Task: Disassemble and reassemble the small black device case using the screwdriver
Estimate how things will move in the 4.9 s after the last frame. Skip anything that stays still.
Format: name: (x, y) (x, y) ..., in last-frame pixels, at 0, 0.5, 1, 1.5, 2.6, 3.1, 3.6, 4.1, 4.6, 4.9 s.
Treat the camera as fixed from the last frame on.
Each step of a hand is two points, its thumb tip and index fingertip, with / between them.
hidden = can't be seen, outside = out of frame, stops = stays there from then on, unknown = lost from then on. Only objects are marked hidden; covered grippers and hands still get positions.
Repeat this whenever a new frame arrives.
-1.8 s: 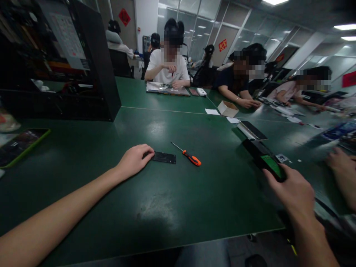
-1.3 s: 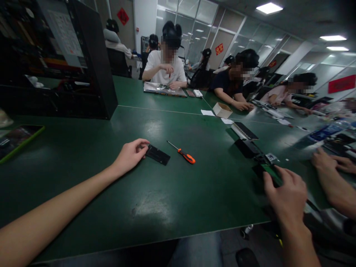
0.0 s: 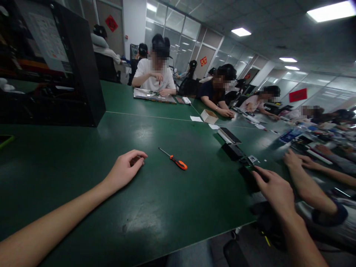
flat black case cover: (258, 174) (254, 171) (253, 170) (248, 167) (247, 168) (251, 169) (251, 167) (253, 168) (256, 171) (256, 172)
left hand: (144, 160)/(147, 159) (144, 161)/(148, 162) (145, 162)/(148, 165) (145, 163)/(149, 166) (145, 160)/(149, 157) (145, 160)/(149, 158) (147, 162)/(150, 164) (148, 164)/(150, 167) stops
right hand: (255, 170)/(255, 166) (248, 168)/(249, 164) (248, 165)/(246, 165) (243, 164)/(240, 163) (246, 167)/(243, 165) (248, 168)/(246, 167) (248, 168)/(247, 167) (246, 166)/(248, 168) (245, 166)/(245, 166) (241, 155)/(242, 158)

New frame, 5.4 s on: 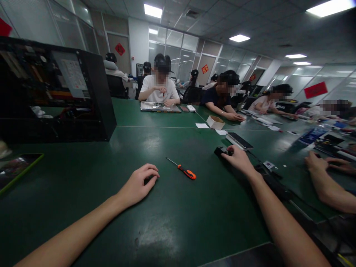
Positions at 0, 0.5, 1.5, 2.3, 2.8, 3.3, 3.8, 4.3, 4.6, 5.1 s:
orange and black screwdriver: (184, 171) (184, 171) (180, 165) (182, 174) (183, 180) (191, 183) (175, 150) (174, 155) (174, 162) (175, 156)
black device case with green circuit board: (225, 154) (159, 184) (163, 187) (163, 183) (158, 176) (160, 174) (159, 175) stops
flat black case cover: (225, 151) (159, 181) (162, 183) (163, 179) (159, 172) (160, 172) (160, 172) stops
left hand: (157, 176)/(160, 180) (163, 189)/(163, 170) (164, 190)/(165, 177) (166, 184)/(161, 163) (158, 175)/(151, 158) (160, 178)/(155, 159) (161, 179)/(154, 159) (166, 180)/(158, 162) (163, 181)/(157, 162) (162, 182)/(157, 163)
right hand: (223, 152)/(227, 150) (165, 192)/(160, 183) (182, 166)/(182, 161) (187, 173)/(181, 169) (172, 187)/(167, 179) (169, 194)/(164, 186) (169, 146)/(170, 144) (166, 157)/(169, 159) (174, 165)/(161, 164) (170, 159)/(166, 158)

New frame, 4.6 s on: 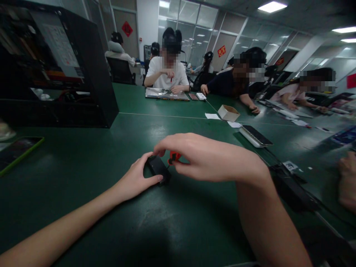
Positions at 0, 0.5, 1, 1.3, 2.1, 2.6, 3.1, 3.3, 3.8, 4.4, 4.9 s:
orange and black screwdriver: (173, 158) (176, 150) (163, 149) (161, 150) (159, 149) (159, 148) (167, 156) (168, 158) (181, 161) (180, 163) (199, 165)
black device case with green circuit board: (159, 171) (159, 171) (161, 176) (161, 177) (160, 177) (160, 176) (161, 177) (158, 173) (157, 170) (157, 178) (154, 174)
flat black case cover: (160, 168) (159, 168) (162, 173) (161, 174) (161, 174) (160, 173) (161, 174) (159, 170) (158, 167) (158, 175) (154, 171)
left hand: (162, 175)/(157, 154) (161, 177)/(156, 155) (163, 182)/(158, 157) (163, 182)/(157, 157) (162, 181)/(157, 158) (161, 181)/(155, 156) (161, 182)/(157, 156) (160, 179)/(156, 154) (158, 176)/(154, 152) (159, 183)/(155, 170) (156, 178)/(158, 166)
right hand: (173, 161)/(157, 159) (169, 154)/(165, 152) (159, 150)/(151, 148) (156, 150)/(150, 147) (150, 150)/(147, 147) (158, 150)/(154, 145) (170, 157)/(158, 159) (168, 163)/(166, 164) (180, 164)/(179, 163) (181, 167)/(178, 163) (192, 167)/(204, 168)

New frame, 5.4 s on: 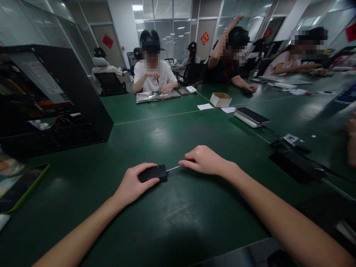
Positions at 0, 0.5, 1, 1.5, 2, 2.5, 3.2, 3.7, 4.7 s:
orange and black screwdriver: (187, 162) (175, 170) (179, 168) (183, 165) (181, 169) (174, 172) (183, 157) (178, 159) (179, 162)
black device case with green circuit board: (153, 175) (153, 174) (152, 170) (154, 170) (153, 170) (154, 170) (154, 171) (154, 173) (156, 187)
flat black case cover: (153, 172) (153, 171) (152, 167) (154, 167) (153, 167) (154, 167) (154, 167) (147, 164) (149, 173)
left hand: (158, 179)/(158, 167) (158, 178)/(157, 166) (155, 173)/(153, 162) (156, 174)/(156, 162) (157, 175)/(156, 161) (157, 176)/(157, 162) (156, 175)/(156, 162) (149, 166)/(152, 162) (146, 167)/(146, 164)
right hand: (178, 164)/(190, 168) (168, 175)/(175, 176) (173, 173)/(181, 171) (177, 170)/(185, 170) (175, 173)/(183, 172) (168, 178)/(175, 177) (177, 161)/(182, 161) (175, 160)/(175, 156) (160, 209)/(154, 175)

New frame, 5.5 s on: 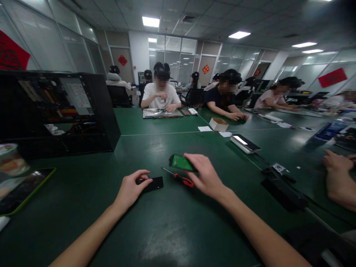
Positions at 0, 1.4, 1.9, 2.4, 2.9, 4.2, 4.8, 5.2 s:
black device case with green circuit board: (283, 194) (283, 194) (283, 194) (283, 194) hidden hidden (284, 199) (190, 195)
flat black case cover: (285, 190) (285, 190) (285, 190) (285, 190) hidden hidden (286, 194) (190, 190)
black device case with green circuit board: (182, 163) (243, 168) stops
flat black case cover: (151, 184) (181, 168) (246, 158) (246, 160) (245, 159) (246, 165) stops
left hand: (151, 178)/(150, 173) (158, 190)/(162, 178) (160, 195)/(166, 191) (160, 197)/(165, 196) (161, 198)/(166, 197) (161, 199)/(166, 198) (161, 199)/(166, 199) (163, 199)/(165, 178)
right hand: (188, 170)/(184, 155) (185, 173)/(180, 163) (243, 155)/(248, 154) (242, 158)/(245, 156) (240, 153)/(245, 152) (283, 150)/(274, 144) (283, 197)/(284, 188) (201, 201)/(194, 189)

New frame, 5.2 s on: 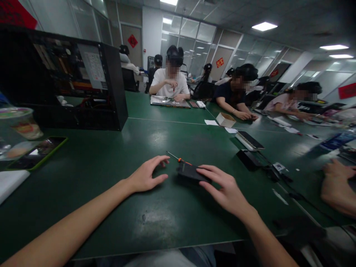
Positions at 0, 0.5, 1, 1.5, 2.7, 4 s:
orange and black screwdriver: (183, 162) (185, 162) (197, 155) (186, 149) (189, 158) (178, 154)
black device case with green circuit board: (193, 176) (170, 175) stops
flat black case cover: (193, 172) (171, 172) stops
left hand: (167, 177)/(170, 159) (168, 172)/(171, 166) (173, 175)/(167, 157) (174, 180)/(169, 157) (171, 181)/(170, 158) (169, 178)/(169, 158)
right hand: (203, 182)/(197, 171) (187, 167)/(184, 162) (197, 156)/(195, 153) (183, 147)/(183, 145) (185, 158)/(183, 159) (177, 152)/(172, 153)

